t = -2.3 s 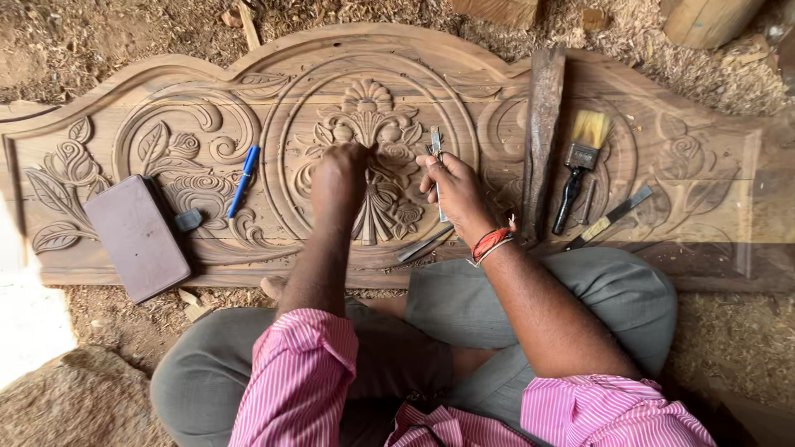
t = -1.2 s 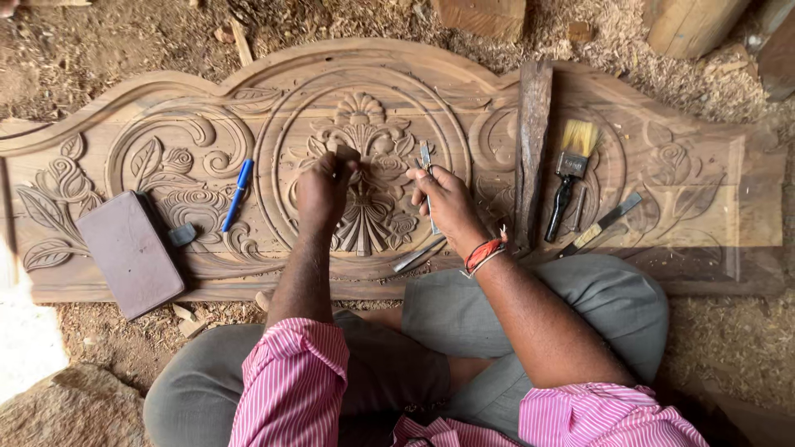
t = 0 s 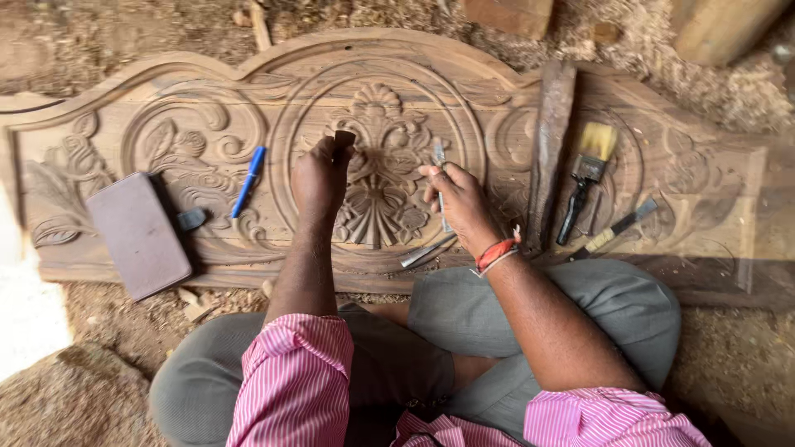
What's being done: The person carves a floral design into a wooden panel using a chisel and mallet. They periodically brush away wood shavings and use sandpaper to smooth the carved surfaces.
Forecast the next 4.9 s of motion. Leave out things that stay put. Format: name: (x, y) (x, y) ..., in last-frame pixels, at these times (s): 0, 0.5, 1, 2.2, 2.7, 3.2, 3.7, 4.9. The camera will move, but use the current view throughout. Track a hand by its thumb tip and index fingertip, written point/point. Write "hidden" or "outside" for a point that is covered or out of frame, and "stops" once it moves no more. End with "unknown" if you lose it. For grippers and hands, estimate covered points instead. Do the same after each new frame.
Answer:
flat steel chisel: (442, 184) (445, 181) (455, 167) (455, 179) (455, 173) (455, 168) (454, 170) (423, 146)
thin dark chisel: hidden hidden (449, 141) (446, 158) (449, 148) (448, 148) (445, 148) (389, 191)
curled green and yellow sandpaper piece: (344, 139) (383, 156) (401, 167) (325, 191) (386, 195) (369, 171) (392, 192) (328, 235)
left hand: (350, 143)/(351, 139) (381, 159)/(370, 165) (393, 186)/(395, 182) (339, 204)/(317, 207) (386, 204)/(381, 206) (382, 172)/(375, 178) (392, 196)/(403, 185) (364, 224)/(351, 219)
right hand: (432, 169)/(419, 174) (434, 166)/(421, 171) (450, 153)/(435, 155) (450, 154)/(438, 157) (453, 151)/(437, 155) (453, 150)/(440, 152) (451, 151)/(438, 154) (441, 159)/(446, 153)

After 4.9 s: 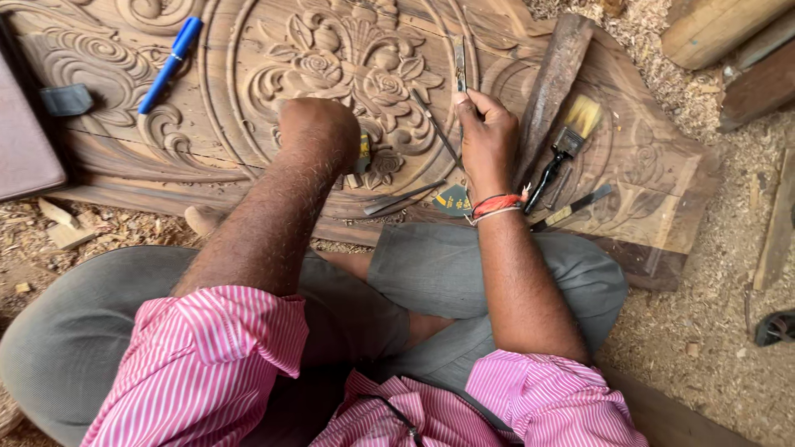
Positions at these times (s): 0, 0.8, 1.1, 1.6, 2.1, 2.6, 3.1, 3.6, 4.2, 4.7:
dark wooden mallet stick: (551, 99) (551, 99) (551, 99) (551, 99) (548, 114) (510, 90) (430, 86) (465, 87) (501, 97) (497, 87)
flat steel chisel: (461, 77) (475, 101) stops
slender steel gouge: (404, 199) (404, 199) (416, 192) (447, 106) (410, 73) (410, 76) (407, 89) (405, 102) (365, 90) (329, 78)
left hand: (347, 154)/(328, 144) (327, 141)/(301, 141) (319, 130)/(314, 128) (421, 111)/(405, 109) (383, 83)/(396, 69) (380, 93)/(387, 74) (386, 94)/(384, 85) (387, 110)/(381, 101) (369, 51)/(367, 46) (326, 93)/(326, 92)
right hand: (459, 98)/(462, 92) (428, 173)/(424, 169) (443, 176)/(434, 176) (462, 105)/(463, 89) (530, 128)/(565, 115) (493, 89)/(505, 54) (428, 120)/(456, 59) (459, 108)/(491, 59) (506, 71)/(528, 37) (497, 72)/(526, 33)

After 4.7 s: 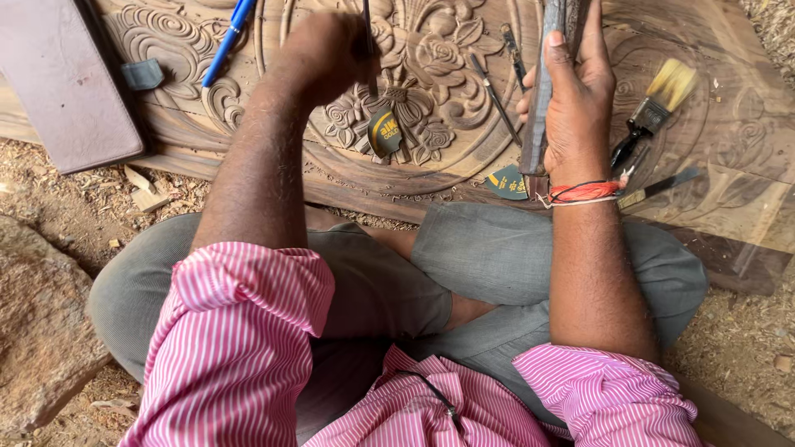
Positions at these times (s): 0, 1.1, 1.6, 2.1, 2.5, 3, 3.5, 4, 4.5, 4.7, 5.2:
dark wooden mallet stick: (553, 56) (505, 45) (567, 38) (733, 81) (755, 56) (744, 72) (682, 74) (702, 67) (611, 91) (678, 65) (692, 42)
flat steel chisel: (514, 56) (514, 56) (514, 56) (514, 56) (544, 58) (483, 69) (379, 105) (395, 104) (400, 109) (402, 111) (406, 115)
slender steel gouge: (369, 50) (386, 19) hidden hidden hidden (555, 151) stops
left hand: (367, 67)/(368, 66) (377, 46)/(365, 33) (372, 58)/(382, 51) (455, 158)/(454, 156) (520, 88)/(515, 70) (479, 68)/(471, 65) (369, 89)/(378, 81) (384, 94)/(390, 83) (406, 100)/(396, 83) (415, 95)/(393, 82) (396, 101)/(393, 88)
right hand: (551, 37)/outside (475, 94)/(525, 7) (524, 52)/outside (764, 17)/(738, 32) (767, 28)/(760, 17) (750, 33)/(731, 31) (649, 23)/(642, 32) (628, 32)/(614, 46) (438, 126)/(438, 59) (486, 146)/(495, 73) (528, 122)/(556, 56)

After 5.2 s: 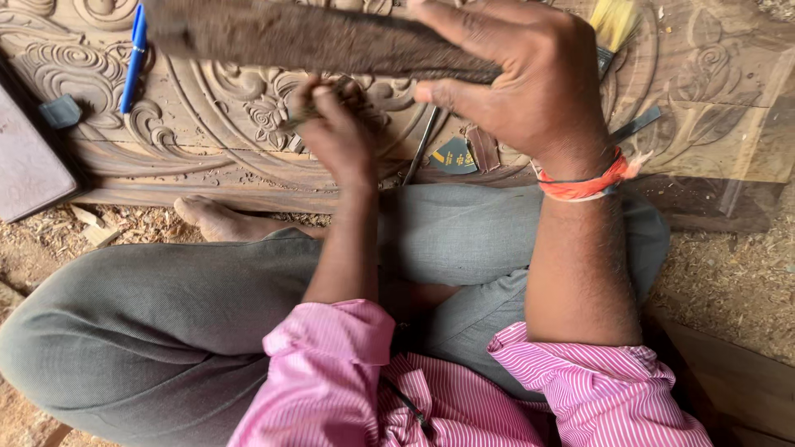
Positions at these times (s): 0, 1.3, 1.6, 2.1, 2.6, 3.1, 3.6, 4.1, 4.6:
dark wooden mallet stick: (342, 40) (340, 87) (341, 96) (421, 35) (271, 65) (355, 82) (526, 36) (531, 19) (432, 25)
flat steel chisel: (317, 109) hidden hidden (297, 87) hidden hidden hidden (260, 41) (253, 49)
left hand: (324, 88)/(320, 74) (346, 87)/(332, 76) (358, 82)/(345, 70) (321, 76)/(330, 103) (338, 79)/(329, 79) (362, 84)/(354, 75) (266, 54)/(260, 73) (295, 36)/(289, 20) (290, 40)/(291, 34)
right hand: (433, 99)/(434, 17) (391, 121)/(354, 55) (399, 120)/(371, 64) (453, 77)/(476, 25) (401, 115)/(396, 42) (422, 118)/(415, 57) (506, 65)/(523, 20) (488, 18)/(520, 23) (412, 40)/(438, 25)

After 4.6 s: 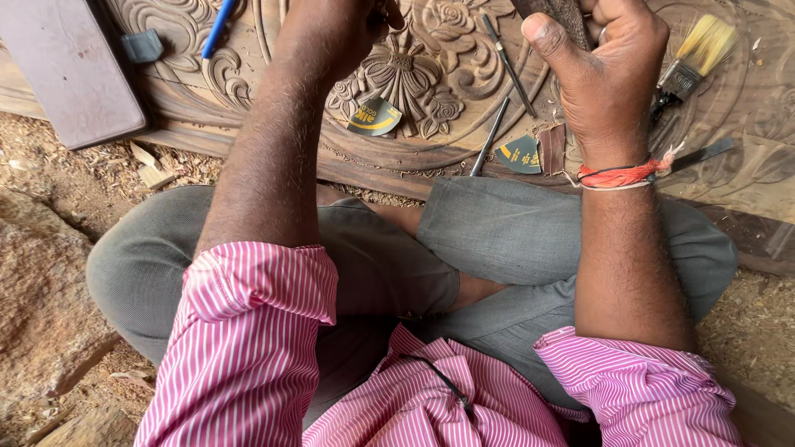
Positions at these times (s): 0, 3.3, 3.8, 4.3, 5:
dark wooden mallet stick: (555, 17) (562, 42) hidden hidden (621, 19)
flat steel chisel: (388, 12) hidden (425, 61) (502, 79) (462, 103)
thin dark chisel: (508, 66) (508, 66) (508, 66) (508, 66) (484, 97)
right hand: (535, 27)/(557, 19) (520, 21)/(532, 26) unknown

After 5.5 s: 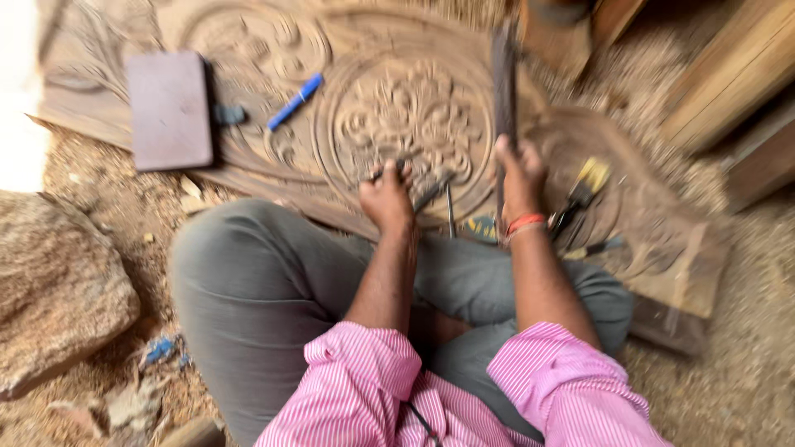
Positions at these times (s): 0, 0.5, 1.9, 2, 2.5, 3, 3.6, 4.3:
dark wooden mallet stick: (504, 112) (529, 113) (375, 128) (384, 145) (374, 157) (361, 169) (366, 168) (373, 162)
thin dark chisel: (386, 171) (363, 187) (379, 172) (379, 173) (389, 177) (392, 178) (396, 179) (399, 177)
left hand: (391, 163)/(385, 164) (376, 173)/(378, 173) (398, 178)/(398, 182) (400, 178)/(402, 184) (407, 178)/(410, 189) (413, 186)/(413, 194) (412, 188)/(415, 198) (412, 183)/(408, 194)
right hand: (502, 139)/(502, 143) (505, 158)/(510, 160) (414, 161)/(420, 119) (404, 154)/(391, 128) (385, 144)/(371, 140) (382, 154)/(361, 148) (393, 158)/(371, 148) (403, 153)/(380, 142)

